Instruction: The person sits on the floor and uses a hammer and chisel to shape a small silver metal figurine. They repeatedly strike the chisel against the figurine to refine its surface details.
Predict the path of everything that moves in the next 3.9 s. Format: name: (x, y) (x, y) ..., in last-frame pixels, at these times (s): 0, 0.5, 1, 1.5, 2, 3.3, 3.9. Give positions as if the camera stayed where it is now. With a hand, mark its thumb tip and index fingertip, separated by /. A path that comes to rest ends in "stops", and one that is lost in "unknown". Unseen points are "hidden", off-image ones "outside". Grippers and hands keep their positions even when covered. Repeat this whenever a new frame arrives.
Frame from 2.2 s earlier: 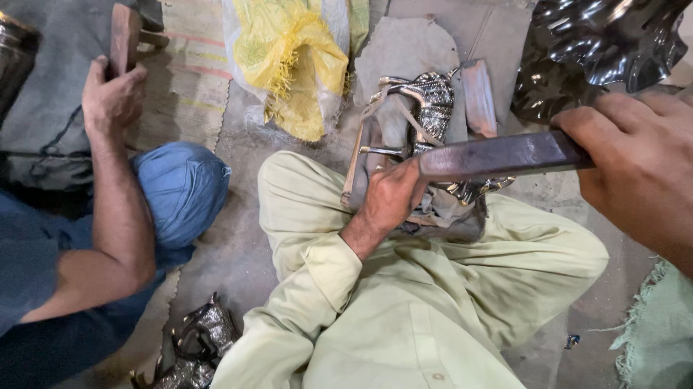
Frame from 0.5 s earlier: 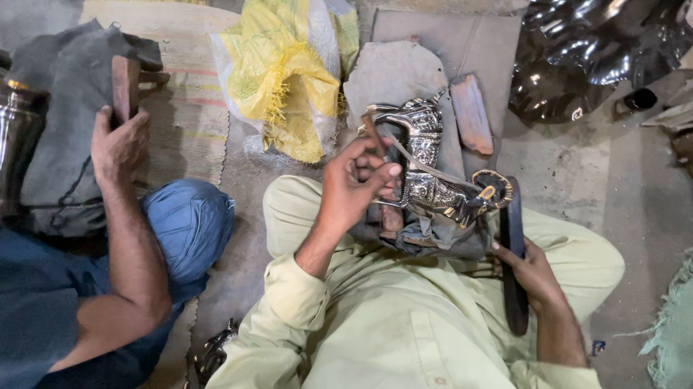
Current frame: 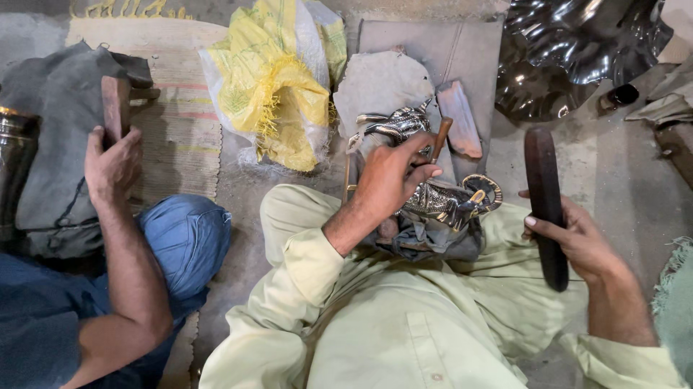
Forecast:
dark wooden striking stick: (547, 209) (539, 124) (522, 132) (523, 124) (539, 111) (524, 134) (519, 157)
small wooden-handled chisel: (439, 146) (448, 149) (446, 151) (446, 154) (442, 159) (440, 167) (443, 177)
left hand: (438, 170)/(432, 144) (442, 173)/(444, 146) (440, 176)/(442, 148) (441, 178)/(438, 153) (439, 183)/(436, 157) (436, 189)/(432, 167) (440, 196)/(436, 175)
right hand: (525, 222)/(522, 196) (557, 154)/(555, 115) (547, 160)/(551, 127) (553, 151)/(556, 121) (550, 155)/(568, 125) (546, 164)/(548, 135) (554, 180)/(558, 150)

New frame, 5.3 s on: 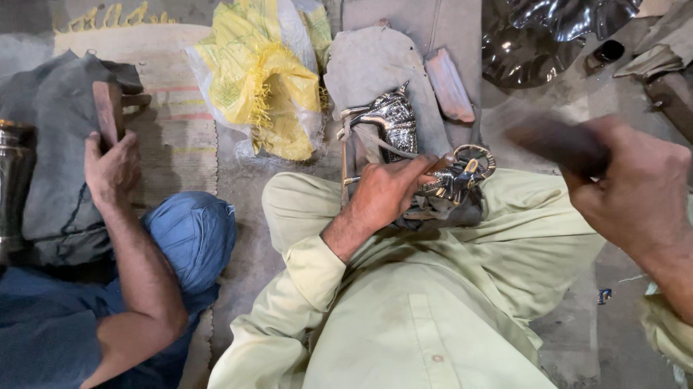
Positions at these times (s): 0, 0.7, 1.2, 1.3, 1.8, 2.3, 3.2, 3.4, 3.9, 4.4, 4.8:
dark wooden striking stick: (568, 146) (537, 163) (505, 133) (504, 121) (510, 69) (498, 93) (506, 99) (519, 95) (513, 103) (519, 103) (512, 109)
small wooden-handled chisel: (435, 166) (386, 136) (427, 125) (426, 125) (432, 124) (432, 125) (440, 130) (443, 131) (444, 133) (445, 138) (440, 142)
left hand: (427, 179)/(432, 161) (403, 154)/(393, 139) (433, 147)/(422, 122) (433, 147)/(421, 120) (435, 149)/(428, 121) (435, 149)/(426, 124) (441, 155)/(436, 129) (441, 156)/(436, 131) (442, 160)/(438, 138) (444, 162)/(438, 143) (440, 165)/(436, 144)
right hand: (565, 158)/(571, 138) (555, 191)/(563, 167) (510, 169)/(516, 139) (507, 154)/(517, 122) (532, 107)/(541, 74) (531, 116)/(524, 87) (538, 124)/(533, 87) (534, 124)/(531, 91) (538, 126)/(535, 87) (548, 126)/(541, 93) (550, 130)/(542, 94)

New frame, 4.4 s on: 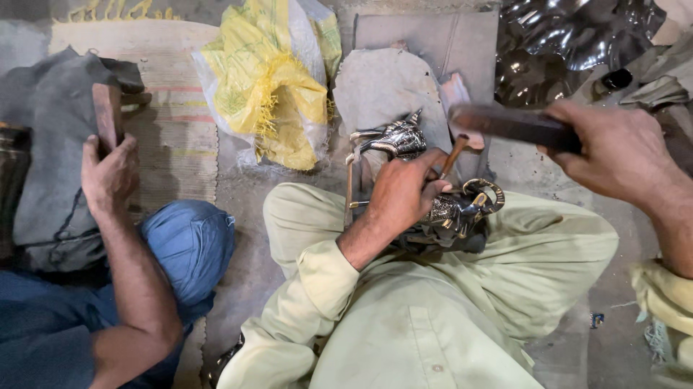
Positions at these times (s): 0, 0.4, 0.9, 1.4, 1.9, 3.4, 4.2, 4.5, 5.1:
dark wooden striking stick: (526, 128) (519, 133) (529, 128) (562, 117) (531, 151) (549, 180) (533, 232) (635, 185) (530, 214)
small wooden-handled chisel: (452, 160) (446, 163) (447, 164) (451, 173) (446, 182) (455, 198) (439, 181) (443, 189) (447, 148)
left hand: (449, 183)/(444, 164) (445, 186)/(442, 164) (446, 188)/(440, 169) (448, 195)/(446, 172) (449, 199)/(445, 180) (443, 214)/(444, 196) (442, 206)/(435, 182) (443, 210)/(435, 190) (439, 182)/(446, 154)
right hand: (553, 152)/(549, 119) (555, 157)/(550, 121) (563, 152)/(560, 122) (552, 147)/(572, 121) (566, 156)/(568, 132) (585, 189)/(581, 163) (510, 246)/(513, 227) (560, 197)/(579, 177) (515, 228)/(513, 204)

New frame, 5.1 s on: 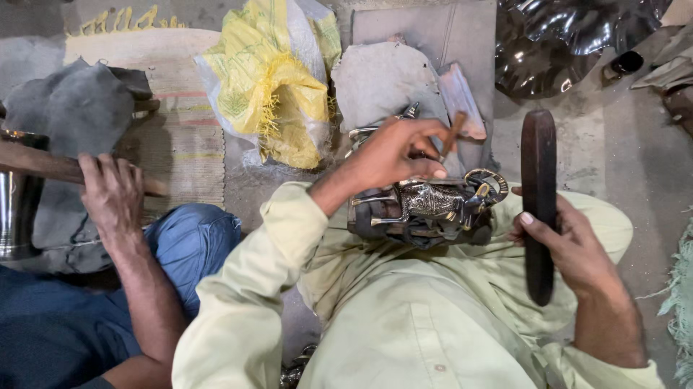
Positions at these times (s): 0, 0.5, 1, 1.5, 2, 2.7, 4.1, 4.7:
dark wooden striking stick: (539, 205) (533, 214) (550, 200) (531, 206) (567, 201) (547, 210) (562, 203) (545, 204)
small wooden-handled chisel: (449, 140) (473, 171) (475, 179) (472, 179) (470, 178) (466, 181) (459, 185) (457, 187)
left hand: (443, 175)/(449, 147) (447, 199)/(469, 171) (446, 205)/(462, 181) (441, 201)/(457, 180) (439, 203)/(456, 182) (438, 205)/(453, 181) (434, 209)/(447, 184) (432, 209)/(449, 188)
right hand: (524, 220)/(521, 196) (509, 230)/(525, 205) (522, 224)/(540, 198) (521, 230)/(539, 206) (529, 223)/(545, 210) (526, 223)/(543, 204) (543, 216)/(568, 199) (557, 224)/(570, 200)

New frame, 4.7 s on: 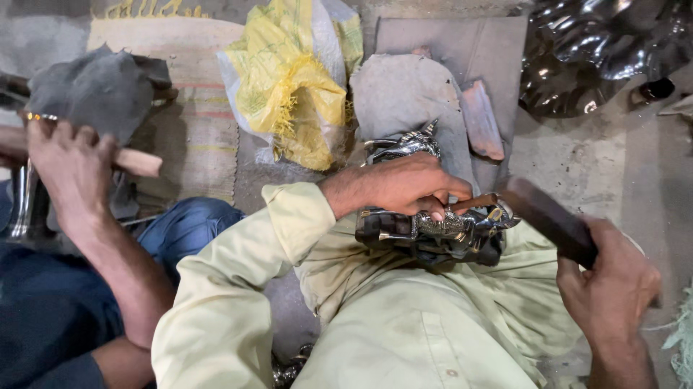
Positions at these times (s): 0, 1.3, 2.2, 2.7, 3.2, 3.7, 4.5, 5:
dark wooden striking stick: (558, 227) (534, 209) (537, 244) (530, 241) (547, 212) (541, 215) (537, 214) (556, 216)
small wooden-handled chisel: (470, 204) (433, 180) (473, 149) (484, 174) (483, 179) (484, 180) (482, 180) (479, 186)
left hand: (443, 223)/(462, 205) (414, 176)/(414, 163) (463, 179)/(472, 156) (456, 198)/(474, 176) (453, 200)/(464, 180) (454, 201)/(463, 182) (452, 199)/(463, 179) (449, 200)/(459, 184)
right hand: (568, 249)/(584, 226) (496, 213)/(502, 207) (527, 248)/(520, 228) (509, 254)/(512, 227) (528, 238)/(547, 214) (531, 241)/(551, 222) (526, 237)/(544, 218) (527, 235)/(550, 219)

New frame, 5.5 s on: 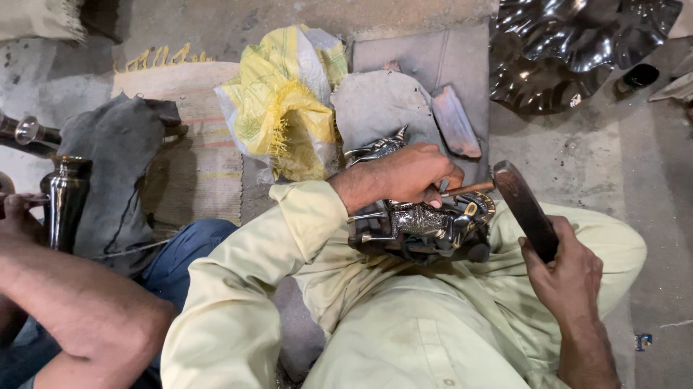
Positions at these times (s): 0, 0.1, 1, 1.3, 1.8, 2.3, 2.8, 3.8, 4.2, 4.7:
dark wooden striking stick: (532, 218) (553, 217) (550, 226) (536, 221) (588, 220) (546, 230) (542, 224) (587, 232) (605, 228) (550, 212)
small wooden-handled chisel: (466, 190) (466, 188) (462, 191) (460, 195) (459, 197) (460, 196) (454, 200) (454, 200) (453, 201) (398, 163)
left hand: (439, 207)/(449, 189) (438, 207)/(449, 189) (435, 208)/(448, 190) (434, 210)/(444, 193) (433, 210)/(443, 196) (432, 209)/(442, 196) (428, 210)/(436, 198) (428, 210)/(439, 198) (424, 211)/(434, 201) (402, 180)/(404, 162)
right hand: (524, 244)/(540, 229) (526, 236)/(544, 223) (523, 235)/(547, 214) (528, 235)/(549, 218) (540, 231)/(565, 223) (534, 241)/(551, 227) (539, 241)/(557, 227) (547, 230)/(569, 225) (559, 228)/(589, 220) (525, 235)/(540, 221)

